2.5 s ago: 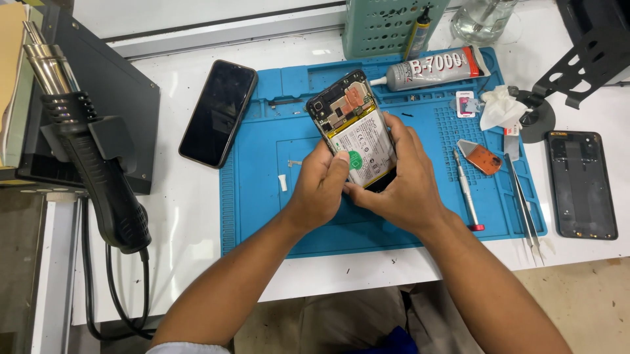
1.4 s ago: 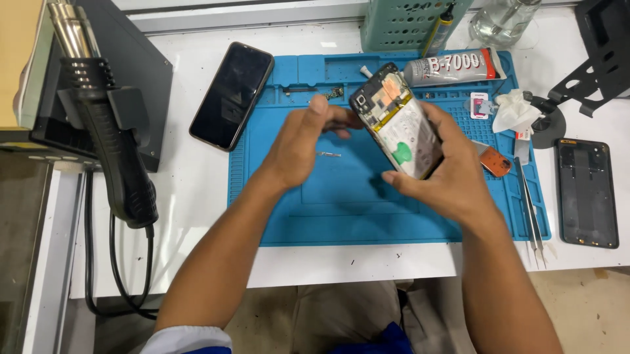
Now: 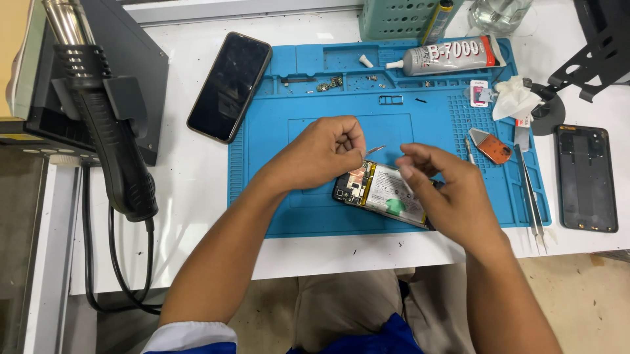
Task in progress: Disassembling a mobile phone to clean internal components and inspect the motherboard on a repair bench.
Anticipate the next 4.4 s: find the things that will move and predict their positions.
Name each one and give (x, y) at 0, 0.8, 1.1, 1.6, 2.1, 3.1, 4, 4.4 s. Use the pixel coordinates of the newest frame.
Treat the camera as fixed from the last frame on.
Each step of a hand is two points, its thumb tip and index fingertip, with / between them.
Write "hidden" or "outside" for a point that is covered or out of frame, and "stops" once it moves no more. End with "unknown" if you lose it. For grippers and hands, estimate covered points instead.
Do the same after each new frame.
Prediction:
opened smartphone with exposed battery: (386, 194) (386, 194) (386, 194) (383, 189) (389, 149) (385, 171) stops
thin white strip: (373, 150) (372, 144) (339, 129) (331, 135) (325, 147) stops
left hand: (360, 156)/(360, 157) (362, 155)/(373, 136) (336, 140)/(342, 127) (345, 135)/(337, 130) (386, 155)/(404, 145) (384, 166)/(414, 164) (388, 169)/(414, 166) (391, 172)/(416, 164)
right hand: (403, 172)/(399, 148) (377, 135)/(380, 124) (385, 134)/(385, 122) (379, 220)/(387, 169) (372, 167)/(413, 135) (438, 159)/(441, 132) (438, 159)/(438, 127) (443, 158)/(438, 123)

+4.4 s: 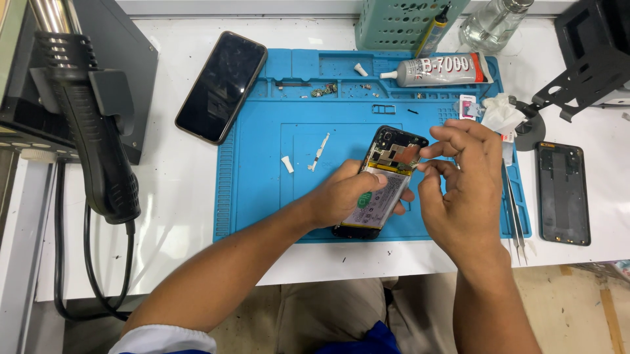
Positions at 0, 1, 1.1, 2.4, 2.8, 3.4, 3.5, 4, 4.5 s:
right hand: (438, 168)/(435, 133) (440, 174)/(452, 154) (440, 174)/(451, 154) (443, 172)/(445, 151) (446, 180)/(443, 157) (441, 168)/(444, 149) (444, 168)/(444, 147) (443, 168)/(441, 144) (440, 171)/(462, 148)

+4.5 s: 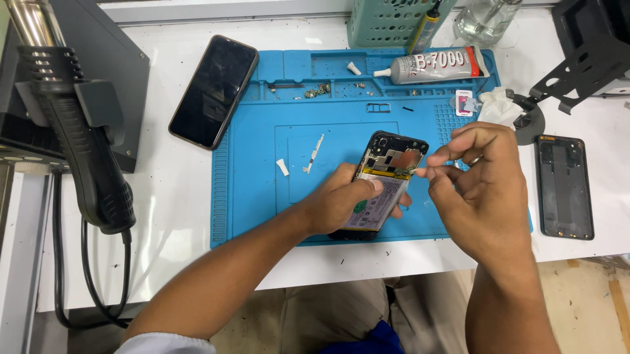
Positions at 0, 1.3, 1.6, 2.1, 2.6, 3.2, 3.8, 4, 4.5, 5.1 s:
left hand: (380, 185)/(406, 183) (382, 188)/(401, 190) (380, 186)/(391, 196) (384, 177)/(399, 191) (380, 176)/(407, 175) (383, 183)/(401, 187) (378, 171)/(402, 166) (375, 168)/(400, 163) (379, 166)/(400, 171) (380, 166)/(400, 195)
right hand: (435, 170)/(456, 147) (406, 180)/(416, 157) (402, 180)/(413, 154) (400, 177)/(419, 153) (427, 167)/(460, 149) (409, 183)/(429, 156) (452, 177)/(474, 150) (471, 189)/(488, 165) (438, 93)/(450, 43) outside/(557, 9)

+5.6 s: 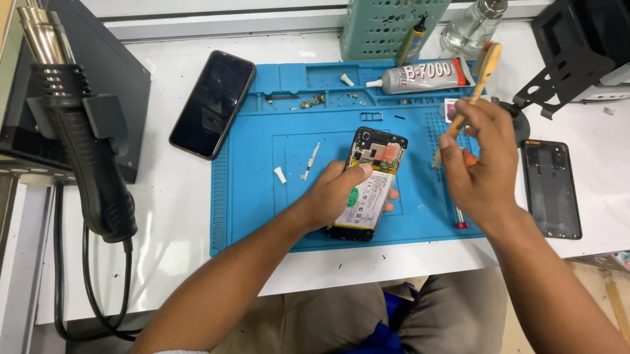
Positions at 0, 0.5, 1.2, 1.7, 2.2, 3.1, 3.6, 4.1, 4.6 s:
yellow toothbrush: (467, 106) (544, 40) (540, 30) (543, 26) (554, 27) (435, 174) (424, 174) (442, 173) (437, 183)
right hand: (446, 135)/(459, 103) (545, 55)/(542, 34) (553, 43)/(548, 39) (559, 51)/(550, 41) (571, 37)/(563, 37) (462, 185)/(445, 174) (452, 185)/(432, 174) (466, 183)/(450, 171) (455, 196)/(443, 182)

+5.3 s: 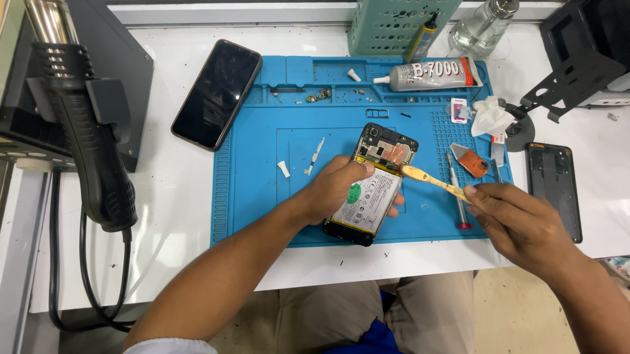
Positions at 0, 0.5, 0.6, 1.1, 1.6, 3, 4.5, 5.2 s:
yellow toothbrush: (463, 195) (434, 187) (434, 184) (478, 190) (428, 184) (435, 189) (466, 178) (433, 186)
right hand: (475, 211)/(468, 190) (448, 205)/(441, 183) (451, 204)/(440, 182) (491, 207)/(487, 189) (443, 196)/(437, 183) (452, 203)/(444, 192) (476, 194)/(472, 177) (446, 204)/(436, 185)

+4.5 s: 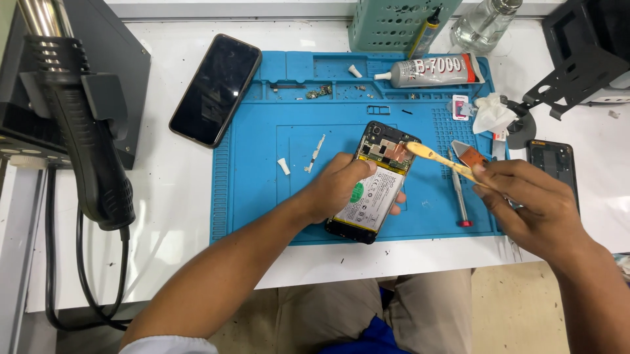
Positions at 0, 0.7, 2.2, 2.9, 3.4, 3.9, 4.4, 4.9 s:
opened smartphone with exposed battery: (374, 182) (376, 183) (376, 183) (377, 182) (381, 185) (383, 185) (381, 172) (371, 161)
yellow toothbrush: (471, 174) (437, 182) (470, 190) (606, 145) hidden hidden hidden hidden
left hand: (375, 166)/(400, 177) (376, 169)/(401, 181) (377, 166)/(403, 177) (376, 162)/(402, 172) (384, 162)/(408, 187) (386, 160)/(410, 190) (390, 142)/(411, 172) (379, 142)/(392, 161)
right hand: (480, 190)/(477, 173) (450, 200)/(441, 181) (478, 207)/(475, 191) (589, 166)/(614, 145) unknown

